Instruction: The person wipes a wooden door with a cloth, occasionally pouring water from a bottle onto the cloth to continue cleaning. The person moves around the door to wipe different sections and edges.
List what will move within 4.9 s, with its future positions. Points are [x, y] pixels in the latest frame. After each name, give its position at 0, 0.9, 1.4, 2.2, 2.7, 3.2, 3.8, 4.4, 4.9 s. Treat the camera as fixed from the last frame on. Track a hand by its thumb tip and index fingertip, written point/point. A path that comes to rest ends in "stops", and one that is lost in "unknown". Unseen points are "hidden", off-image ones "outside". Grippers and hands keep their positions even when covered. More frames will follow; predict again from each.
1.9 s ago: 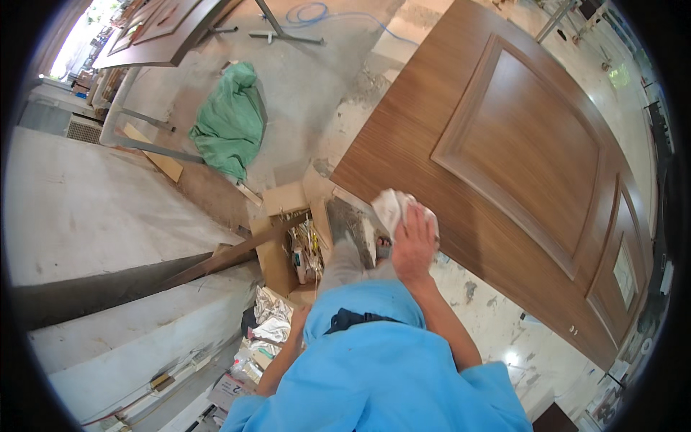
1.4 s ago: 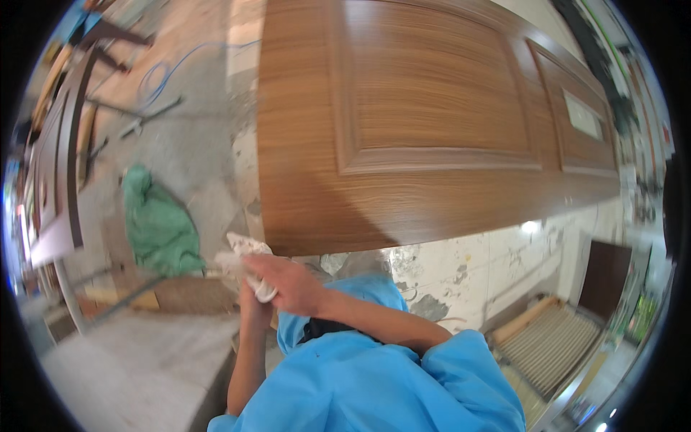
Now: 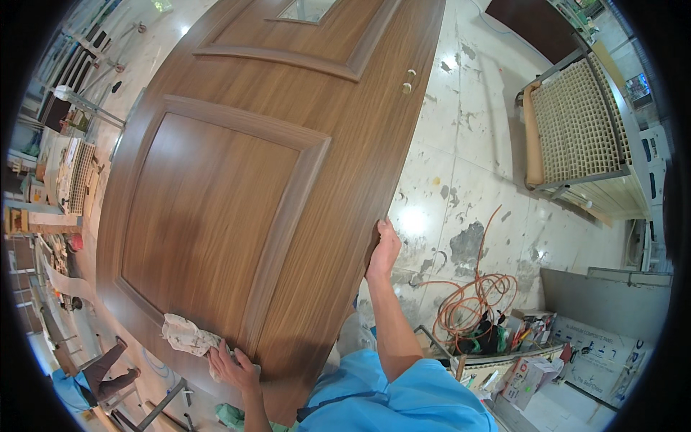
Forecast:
right hand: [382, 223]/[382, 213] [388, 203]/[387, 202] [391, 191]/[386, 190] [381, 207]/[380, 205] [386, 196]/[379, 195] [386, 192]/[381, 192] [375, 227]/[373, 223] [374, 230]/[368, 224] [366, 247]/[365, 243]

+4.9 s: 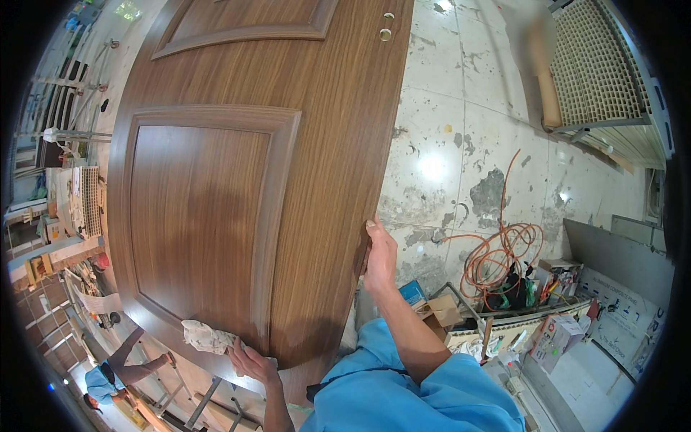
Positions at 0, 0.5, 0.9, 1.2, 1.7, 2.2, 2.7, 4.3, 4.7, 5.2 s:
white cloth rag: [208, 338] [208, 339] [209, 339] [210, 339] [268, 364] [262, 210] [275, 182] [277, 183] [275, 179] [269, 181]
left hand: [247, 348]/[238, 340] [246, 349]/[236, 340] [247, 349]/[237, 339] [248, 347]/[233, 340] [303, 357]/[289, 346] [312, 198]/[308, 180] [338, 194]/[338, 178] [337, 194]/[338, 178] [336, 192]/[336, 176] [334, 194]/[321, 171]
right hand: [371, 223]/[372, 215] [378, 206]/[368, 203] [384, 170]/[376, 171] [361, 229]/[367, 224] [373, 158]/[369, 157] [412, 69]/[417, 69] [406, 77]/[411, 75] [406, 82]/[407, 78] [405, 122]/[411, 117] [390, 206]/[365, 192]

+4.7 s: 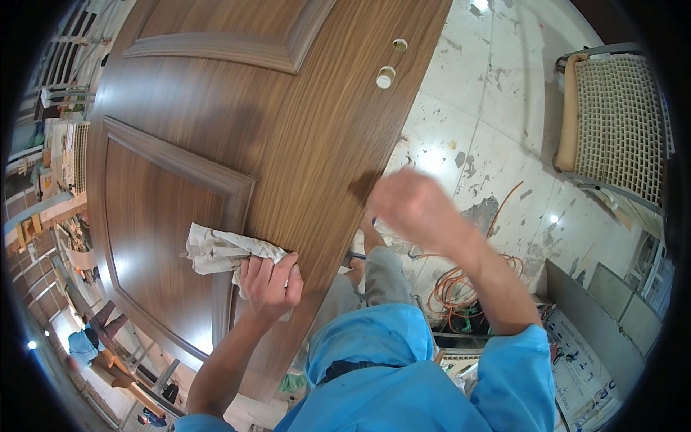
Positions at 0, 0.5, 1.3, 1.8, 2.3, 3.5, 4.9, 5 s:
white cloth rag: [229, 252] [224, 248] [216, 237] [359, 85] outside hidden hidden hidden
left hand: [291, 268]/[292, 255] [290, 266]/[277, 245] [270, 269]/[258, 244] [419, 137]/[427, 103] outside unknown
right hand: [380, 215]/[389, 210] [345, 289]/[320, 277] [454, 185]/[462, 178] [499, 229]/[483, 237] [559, 111]/[547, 119] outside unknown

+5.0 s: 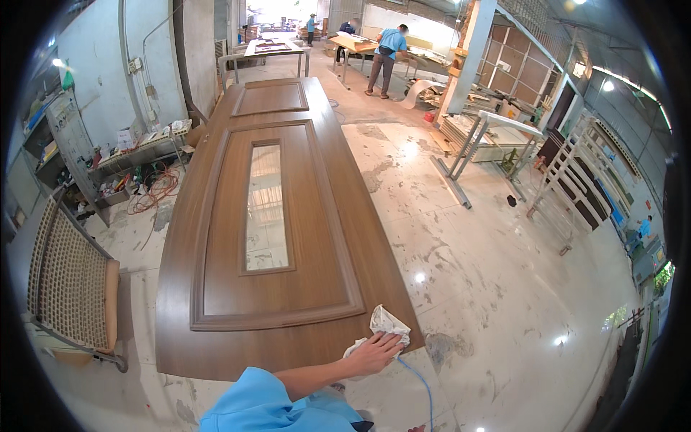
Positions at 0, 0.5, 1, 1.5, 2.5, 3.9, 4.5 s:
white cloth rag: [387, 326] [402, 302] [428, 263] [361, 201] [323, 111] [321, 82] [346, 65]
left hand: [390, 359]/[400, 344] [429, 303]/[417, 308] [413, 254]/[409, 256] [362, 198]/[348, 199] [333, 110]/[323, 108] [322, 79]/[320, 83] [342, 60]/[339, 59]
right hand: [422, 423]/[411, 426] [477, 337]/[475, 343] [453, 243]/[452, 248] [445, 214]/[446, 221] [377, 138]/[380, 145] [356, 91]/[357, 94] [348, 64]/[345, 64]

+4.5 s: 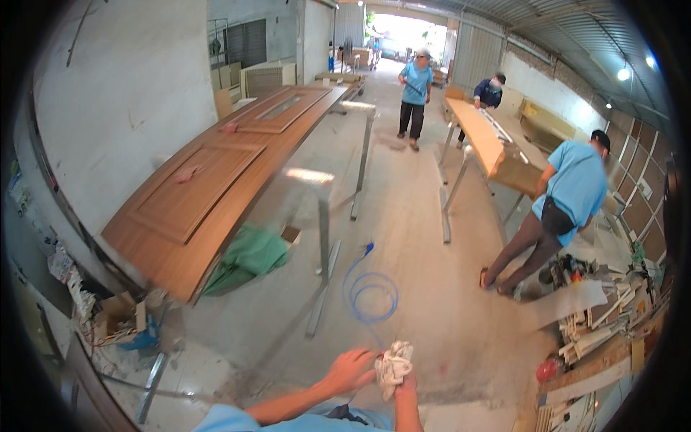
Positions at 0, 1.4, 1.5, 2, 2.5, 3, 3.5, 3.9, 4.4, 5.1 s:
white cloth rag: [393, 366] [407, 158] [404, 144] [404, 137] [419, 137] [405, 150] [402, 158] [387, 175] [426, 209] [468, 304]
left hand: [371, 371]/[369, 354] [375, 184]/[375, 189] [373, 181]/[375, 186] [376, 142]/[374, 146] [399, 119]/[397, 121] [424, 126]/[425, 128] [417, 143]/[420, 147] [436, 163]/[434, 165] [466, 201]/[462, 204] [482, 236]/[478, 239]
right hand: [408, 359]/[396, 352] [408, 154]/[405, 156] [407, 139]/[402, 142] [408, 133]/[407, 134] [423, 135]/[423, 137] [409, 151]/[408, 154] [406, 161]/[405, 165] [391, 180]/[391, 184] [431, 211]/[429, 215] [476, 306]/[474, 310]

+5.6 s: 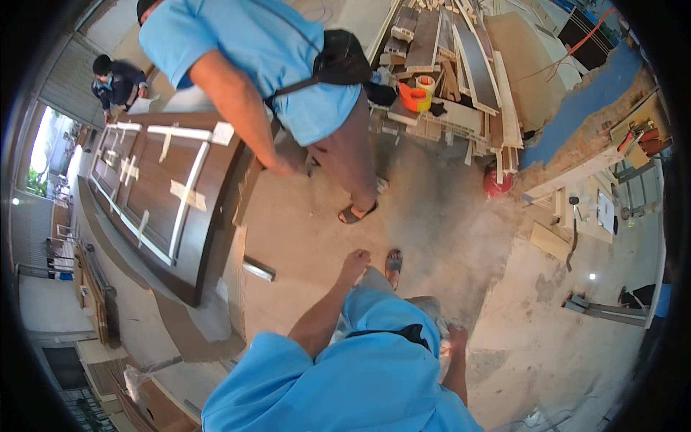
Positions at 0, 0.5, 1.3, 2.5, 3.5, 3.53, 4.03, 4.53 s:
white cloth rag: [445, 339] [466, 269] [514, 218] hidden [490, 92] [486, 92] [443, 323] [338, 422]
clear plastic water bottle: [381, 78] [381, 78] [381, 78] [381, 85] [456, 14] [462, 17] [383, 348] outside
left hand: [367, 255]/[369, 260] [349, 263]/[352, 267] [430, 208]/[425, 212] [364, 80]/[359, 87] outside outside [324, 395]/[302, 351] outside
right hand: [448, 329]/[454, 323] [469, 262]/[467, 263] [514, 208]/[510, 208] [518, 189]/[516, 197] [498, 74]/[482, 82] [495, 71]/[477, 81] [445, 312]/[397, 307] [331, 427]/[313, 419]

